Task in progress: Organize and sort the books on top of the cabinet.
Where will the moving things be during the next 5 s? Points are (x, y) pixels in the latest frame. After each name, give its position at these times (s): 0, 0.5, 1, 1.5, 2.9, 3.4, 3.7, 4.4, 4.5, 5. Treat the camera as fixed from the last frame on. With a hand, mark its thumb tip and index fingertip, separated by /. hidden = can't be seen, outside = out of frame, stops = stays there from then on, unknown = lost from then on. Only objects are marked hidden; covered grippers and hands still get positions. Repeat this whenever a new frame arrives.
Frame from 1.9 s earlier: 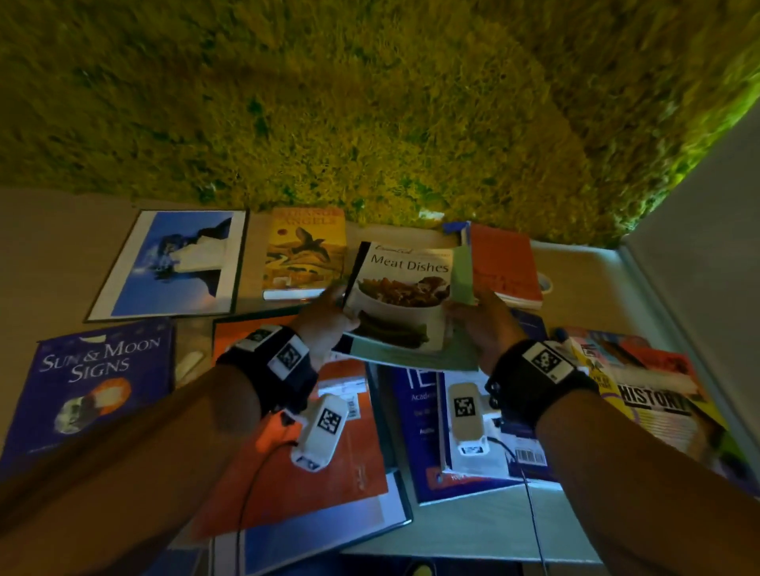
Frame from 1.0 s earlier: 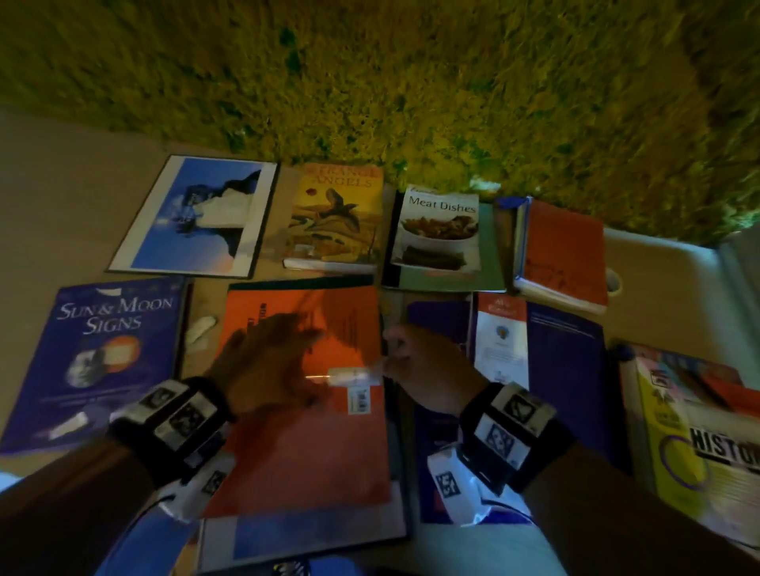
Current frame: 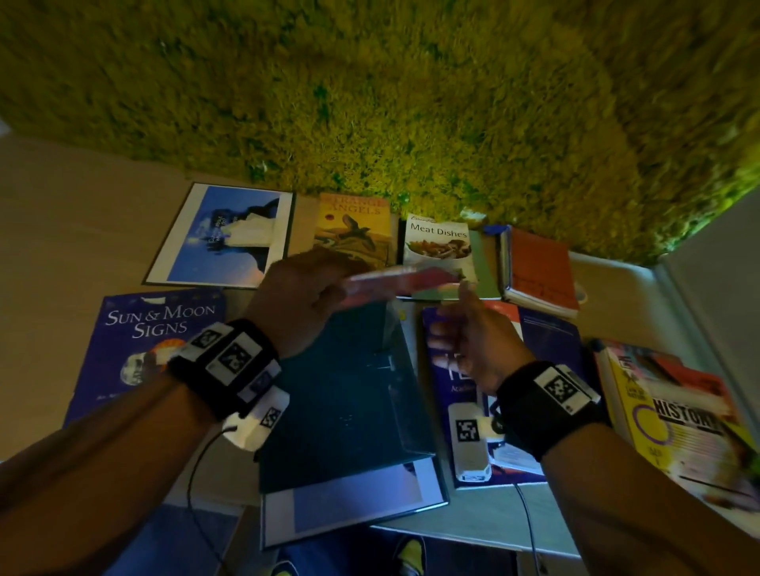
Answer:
orange Constitution booklet: (398, 283) (428, 293) (453, 239) (451, 246) (432, 251) stops
blue picture board with dark green back: (344, 398) (344, 398) (344, 398) (344, 398) (326, 367) (359, 262) (343, 405) (348, 402) (346, 402) (335, 333)
blue picture board with dark border: (353, 499) (353, 499) (353, 499) (353, 499) (353, 499) (353, 499) (353, 499) (353, 499) (353, 499) (248, 287)
left hand: (349, 279)/(368, 264) (388, 293)/(395, 255) (450, 250)/(428, 237) (451, 266)/(438, 271) (273, 329)/(262, 299) (248, 270)/(255, 260) (276, 377)/(273, 389) (291, 362)/(287, 341) (286, 357)/(290, 336) (258, 322)/(257, 290)
right hand: (461, 285)/(432, 312) (469, 309)/(460, 292) (472, 261)/(477, 270) (452, 268)/(453, 278) (390, 361)/(385, 349) (432, 274)/(423, 273) (415, 366)/(417, 381) (389, 384)/(417, 371) (390, 383)/(419, 374) (396, 320)/(388, 304)

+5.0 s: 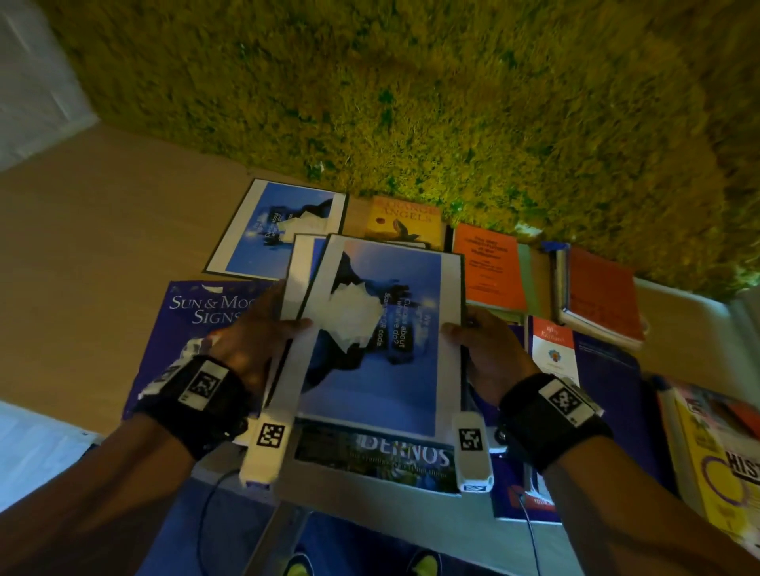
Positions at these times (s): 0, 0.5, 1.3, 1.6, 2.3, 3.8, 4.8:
blue picture board with dark green back: (380, 338) (421, 276) (369, 278) (378, 288) (314, 252) (279, 228) (286, 229)
blue picture board with dark border: (303, 285) (294, 292) (332, 342) (338, 333) (348, 324) hidden hidden
Bernos magazine: (378, 451) (378, 451) (378, 451) (378, 451) (378, 451) (378, 451) (457, 415)
left hand: (311, 321)/(312, 289) (258, 293)/(262, 268) (318, 296)/(322, 300) (306, 307)/(312, 302) (256, 218)/(273, 234) (296, 281)/(287, 261) (377, 387)/(382, 336)
right hand: (445, 332)/(438, 315) (476, 276)/(473, 273) (360, 340)/(362, 365) (422, 320)/(423, 303) (378, 290)/(372, 278) (358, 293)/(355, 292) (462, 399)/(454, 381)

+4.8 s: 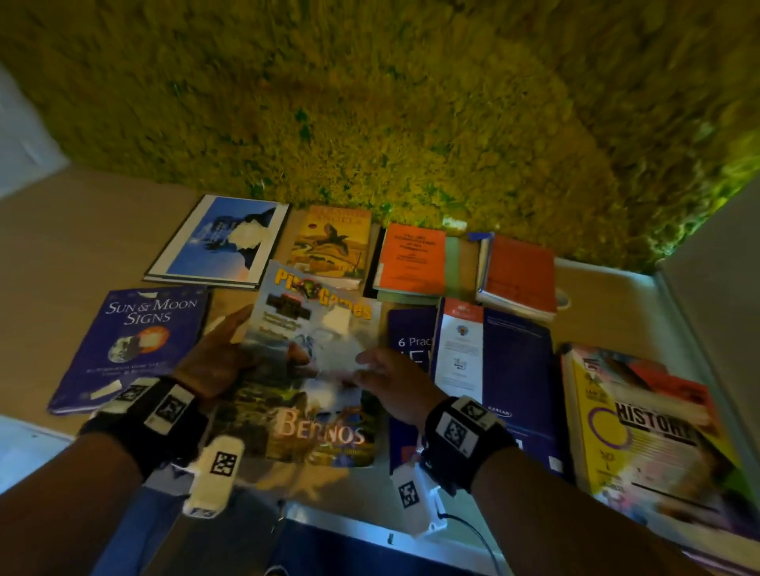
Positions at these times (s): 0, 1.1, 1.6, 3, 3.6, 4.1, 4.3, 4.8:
Meat Dishes cookbook with green booklets: (451, 266) (455, 258) (386, 292) (335, 404) (348, 371) stops
orange Constitution booklet: (412, 260) (422, 253) (389, 237) (269, 376) (289, 381) stops
Bernos magazine: (306, 366) (336, 319) stops
purple 6 Practice Tests for IELTS book: (411, 350) (411, 350) (411, 350) (411, 350) (411, 350) (407, 374) (414, 353) (420, 259)
thick purple and white Kaplan book: (496, 374) (496, 374) (496, 374) (496, 374) (495, 387) (489, 389) (489, 381) (477, 414)
left hand: (271, 361)/(280, 318) (408, 255)/(401, 250) (361, 250)/(357, 243) (360, 398)/(346, 354) (456, 373)/(444, 371) (422, 360)/(404, 355) (421, 325)/(416, 325) (370, 227)/(385, 219)
right hand: (354, 368)/(356, 356) (434, 277)/(441, 278) (414, 275)/(424, 260) (423, 378)/(428, 374) (479, 419)/(497, 393) (446, 480)/(478, 398) (458, 473)/(486, 397) (462, 331)/(470, 319)

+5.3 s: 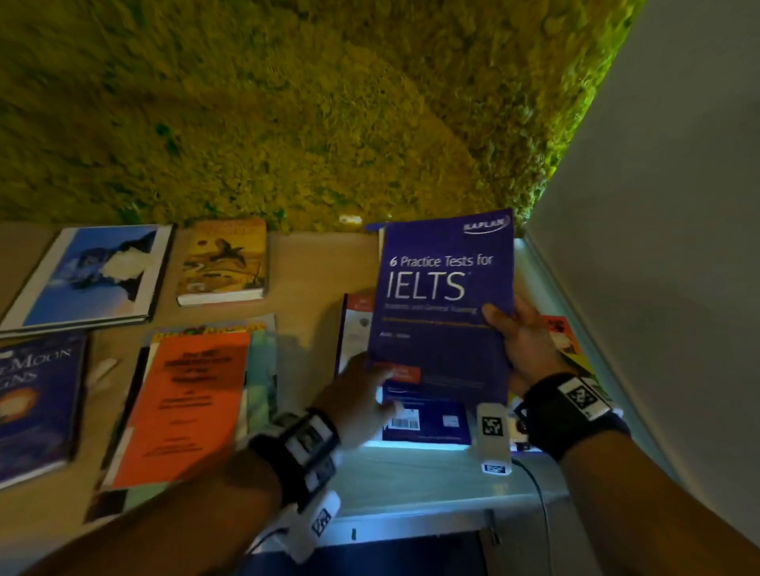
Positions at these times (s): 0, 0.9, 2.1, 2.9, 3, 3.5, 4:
purple 6 Practice Tests for IELTS book: (442, 306) (503, 312) (388, 366) (354, 388) (355, 384) (377, 452) (377, 452)
thick purple and white Kaplan book: (410, 410) (385, 363) (316, 362) (369, 473) (363, 473) hidden hidden
colorful LGBTQ+ History book: (568, 350) (568, 350) (568, 350) (568, 350) (568, 350) (524, 381) (523, 387)
left hand: (407, 403)/(410, 374) (441, 438)/(466, 416) (314, 408)/(333, 394) (309, 374)/(304, 345) (309, 373)/(303, 344) (491, 388)/(493, 346) (498, 382)/(493, 370)
right hand: (481, 309)/(477, 289) (542, 317)/(540, 307) (429, 358)/(421, 351) (390, 389)/(416, 376) (391, 385)/(419, 373) (534, 354)/(535, 352) (553, 386)/(566, 378)

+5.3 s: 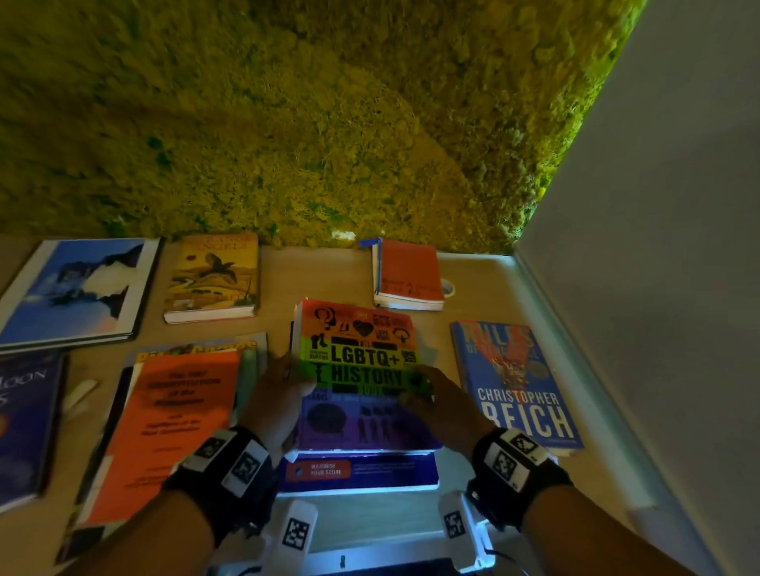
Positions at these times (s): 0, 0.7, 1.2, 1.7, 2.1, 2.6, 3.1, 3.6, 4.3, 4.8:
colorful LGBTQ+ History book: (360, 378) (383, 390) (405, 407) stops
blue Rules of Vengeance book: (514, 384) (515, 386) (501, 382) (400, 315) (348, 380) (355, 417) stops
yellow Strange Angels book: (214, 277) (214, 277) (214, 277) (214, 277) (214, 277) (214, 277) (218, 278) (207, 268) (354, 361) (357, 369)
left hand: (321, 371)/(317, 359) (459, 392)/(433, 341) (515, 393)/(496, 364) (370, 364)/(376, 325) (304, 423)/(307, 377) (231, 366)/(232, 341) (170, 288)/(170, 284) (163, 270)/(160, 273) (324, 386)/(309, 396) (323, 394)/(288, 364)
right hand: (402, 393)/(406, 369) (493, 385)/(490, 376) (535, 408)/(544, 398) (443, 350)/(454, 337) (375, 392)/(397, 375) (313, 301)/(321, 289) (219, 287)/(231, 295) (218, 264)/(235, 264) (389, 408)/(398, 420) (384, 406)/(372, 407)

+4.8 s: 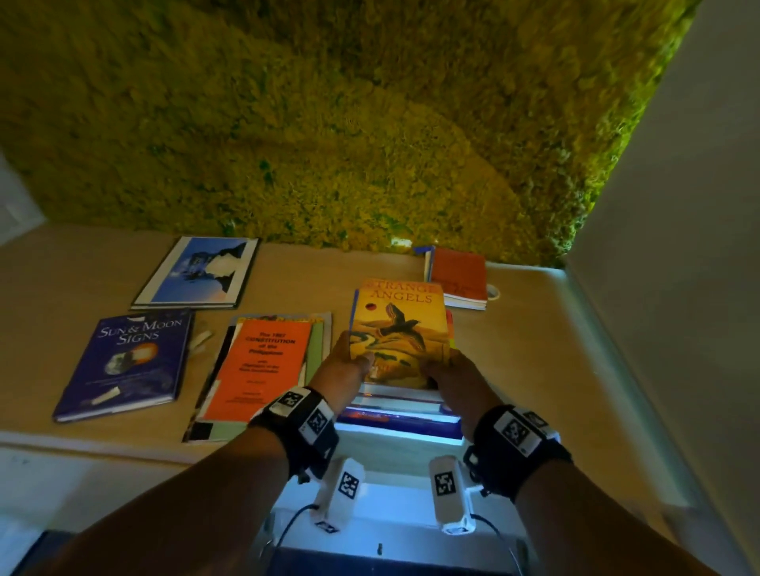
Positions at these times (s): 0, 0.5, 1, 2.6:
yellow Strange Angels book: (400, 333) (397, 336) (388, 362) (388, 362)
purple Sun & Moon Signs book: (128, 362) (128, 362) (128, 362) (398, 329)
left hand: (372, 348)/(347, 327) (377, 347)/(349, 330) (179, 356)/(191, 363) (367, 325)/(370, 335)
right hand: (418, 359)/(410, 362) (422, 355)/(421, 353) (209, 351)/(212, 343) (445, 351)/(444, 339)

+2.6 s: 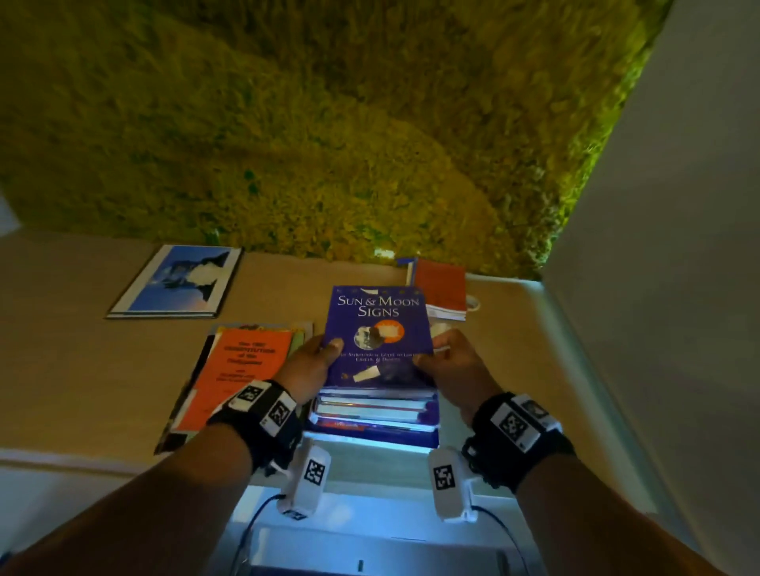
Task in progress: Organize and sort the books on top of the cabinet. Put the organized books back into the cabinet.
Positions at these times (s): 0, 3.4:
yellow Strange Angels book: (374, 400) outside
purple Sun & Moon Signs book: (378, 338) outside
left hand: (345, 334)/(348, 344) outside

